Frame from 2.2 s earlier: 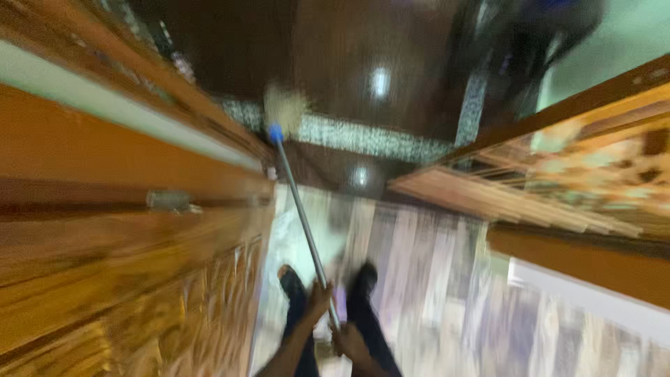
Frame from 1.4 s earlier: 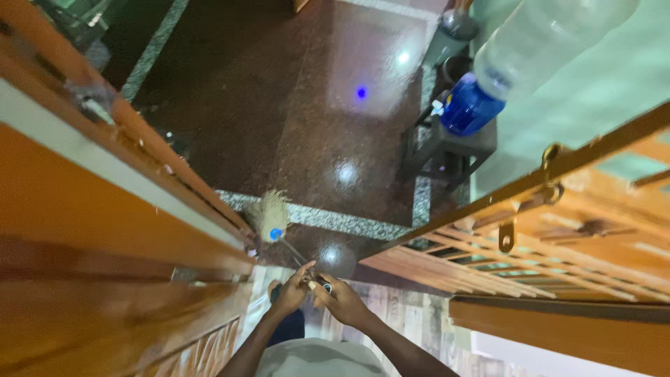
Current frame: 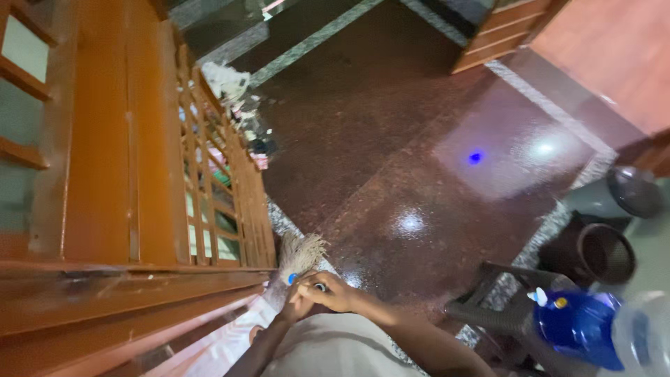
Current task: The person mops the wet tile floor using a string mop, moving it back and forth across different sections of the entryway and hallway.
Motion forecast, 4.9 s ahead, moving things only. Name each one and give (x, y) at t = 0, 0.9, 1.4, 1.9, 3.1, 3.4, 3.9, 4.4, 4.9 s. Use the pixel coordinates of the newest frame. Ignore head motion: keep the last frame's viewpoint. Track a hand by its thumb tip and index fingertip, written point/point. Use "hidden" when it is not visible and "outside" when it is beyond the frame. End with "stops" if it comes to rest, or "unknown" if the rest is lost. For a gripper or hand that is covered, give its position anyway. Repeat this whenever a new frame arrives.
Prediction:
string mop with grey handle and blue collar: (296, 274) (309, 279) (294, 288) (295, 295) (425, 236) (477, 231) (422, 224) (380, 180) (370, 175)
left hand: (323, 288)/(326, 281) (336, 295)/(338, 285) (315, 308)/(323, 301) (309, 323)/(317, 316) (430, 247)/(434, 251) (465, 271)/(463, 269) (405, 288)/(414, 286) (372, 226)/(378, 226) (375, 219)/(373, 213)
right hand: (301, 293)/(295, 304) (336, 291)/(318, 295) (292, 318)/(290, 310) (277, 330)/(280, 326) (483, 260)/(478, 265) (485, 282)/(487, 289) (456, 290)/(449, 286) (412, 218)/(410, 211) (393, 217)/(388, 208)

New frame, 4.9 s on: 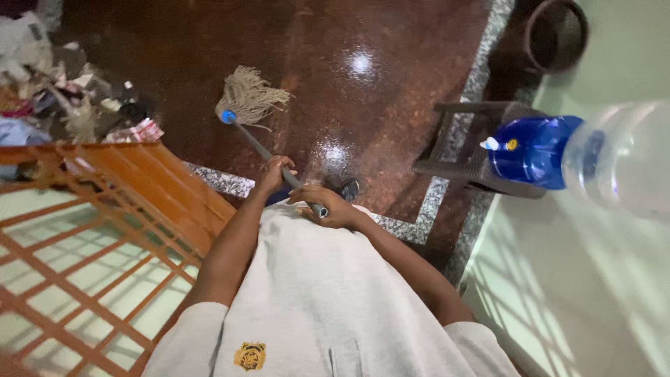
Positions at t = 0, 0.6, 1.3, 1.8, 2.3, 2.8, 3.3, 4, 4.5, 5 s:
string mop with grey handle and blue collar: (256, 145) (259, 145) (282, 153) (329, 175) (306, 161) (216, 108) (233, 112) (336, 165) (266, 113) (138, 44)
left hand: (298, 170)/(292, 164) (292, 172)/(288, 166) (314, 184)/(315, 176) (351, 232)/(354, 226) (334, 219)/(335, 216) (255, 153)/(252, 156) (276, 153)/(273, 143) (368, 228)/(364, 215) (309, 170)/(307, 170) (188, 90)/(189, 88)
right hand: (299, 212)/(290, 202) (300, 219)/(290, 210) (339, 226)/(333, 220) (396, 268)/(382, 265) (362, 249)/(352, 248) (254, 206)/(250, 193) (286, 188)/(282, 185) (413, 249)/(397, 255) (336, 181)/(326, 184) (185, 118)/(182, 109)

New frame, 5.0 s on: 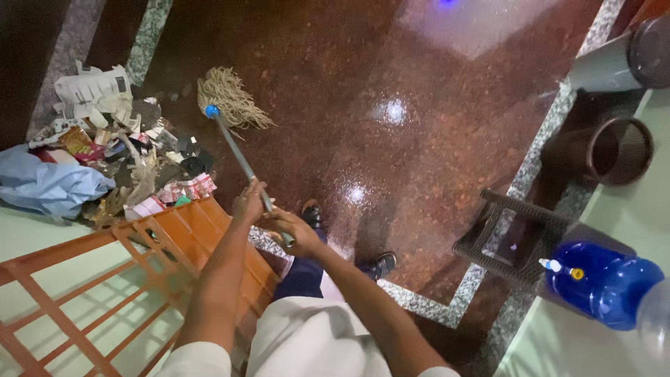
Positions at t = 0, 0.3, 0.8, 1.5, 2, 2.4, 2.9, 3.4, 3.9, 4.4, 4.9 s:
string mop with grey handle and blue collar: (238, 157) (273, 179) (438, 251) (382, 192) (272, 72) (278, 79) (444, 136) (476, 201) (374, 122) (311, 40) (373, 97)
left hand: (268, 191)/(266, 186) (314, 218)/(302, 202) (462, 288)/(462, 276) (404, 258)/(405, 250) (299, 128)/(302, 126) (317, 136)/(309, 119) (467, 181)/(464, 174) (471, 269)/(470, 262) (404, 169)/(395, 170) (334, 113)/(328, 98) (390, 155)/(385, 138)
right hand: (272, 239)/(270, 230) (321, 262)/(318, 255) (501, 358)/(492, 345) (454, 293)/(438, 285) (302, 156)/(300, 151) (310, 170)/(317, 161) (521, 212)/(515, 208) (557, 319)/(532, 317) (436, 208)/(423, 202) (338, 120)/(340, 116) (413, 187)/(411, 181)

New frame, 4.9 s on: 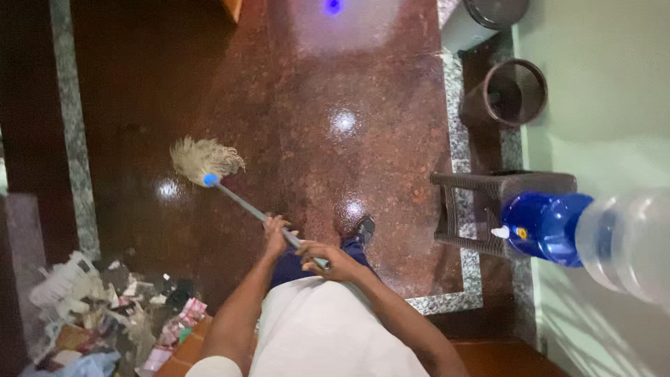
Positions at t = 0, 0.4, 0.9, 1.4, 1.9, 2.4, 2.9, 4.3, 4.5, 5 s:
string mop with grey handle and blue collar: (248, 207) (378, 214) (405, 253) (294, 201) (254, 184) (382, 192) (428, 219) (307, 107) (370, 119) (394, 159)
left hand: (300, 228)/(289, 217) (415, 247)/(413, 241) (427, 308)/(434, 289) (331, 245)/(331, 239) (292, 214)/(285, 208) (413, 228)/(416, 213) (424, 267)/(434, 272) (336, 153)/(334, 146) (407, 177)/(408, 168) (404, 224)/(404, 226)
right hand: (304, 273)/(303, 266) (462, 271)/(454, 271) (489, 347)/(469, 349) (355, 265)/(347, 266) (293, 248)/(289, 240) (468, 240)/(455, 240) (442, 294)/(439, 294) (364, 150)/(360, 148) (462, 160)/(451, 168) (440, 209)/(426, 221)

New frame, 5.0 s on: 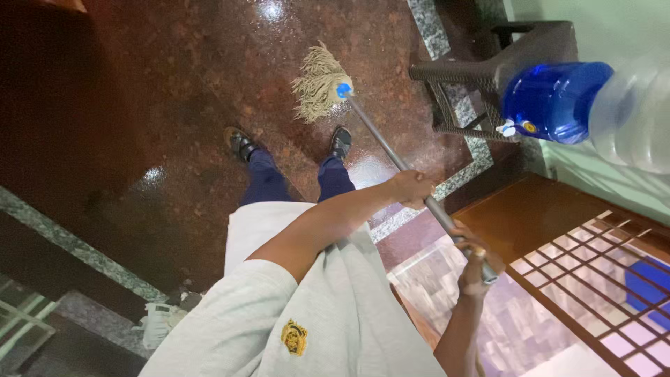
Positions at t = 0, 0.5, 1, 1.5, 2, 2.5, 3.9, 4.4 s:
string mop with grey handle and blue collar: (389, 153) (231, 129) (99, 136) (318, 92) (395, 124) (235, 98) (404, 107) (337, 105)
left hand: (421, 199)/(421, 198) (308, 167)/(309, 159) (183, 156)/(159, 142) (377, 117)/(373, 110) (431, 180)/(434, 176) (303, 139)/(300, 129) (415, 160)/(418, 153) (378, 160)/(382, 148)
right hand: (473, 247)/(457, 241) (350, 182)/(342, 185) (187, 187)/(177, 182) (445, 136)/(437, 140) (510, 222)/(486, 226) (351, 150)/(345, 160) (470, 213)/(450, 214) (436, 190)/(422, 204)

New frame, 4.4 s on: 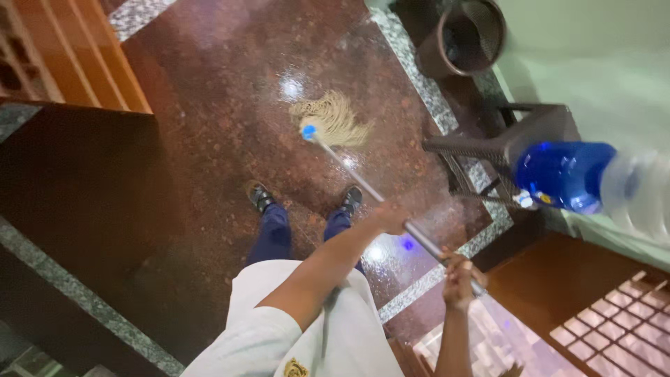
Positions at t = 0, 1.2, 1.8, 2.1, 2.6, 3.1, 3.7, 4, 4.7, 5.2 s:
string mop with grey handle and blue collar: (364, 185) (332, 113) (436, 117) (367, 106) (183, 20) (177, 19) (382, 120) (330, 106) (146, 39) (322, 48)
left hand: (403, 230)/(405, 218) (366, 139)/(373, 127) (443, 180)/(447, 176) (400, 167)/(399, 165) (248, 80)/(247, 78) (240, 71)/(231, 66) (426, 172)/(425, 151) (392, 133)/(388, 139) (212, 101)/(215, 95) (360, 81)/(364, 75)
right hand: (463, 263)/(450, 275) (439, 123)/(429, 132) (491, 199)/(478, 209) (475, 183)/(458, 193) (265, 64)/(258, 65) (257, 92)/(253, 90) (508, 161)/(486, 173) (442, 143)/(428, 158) (211, 119)/(210, 104) (411, 87)/(405, 94)

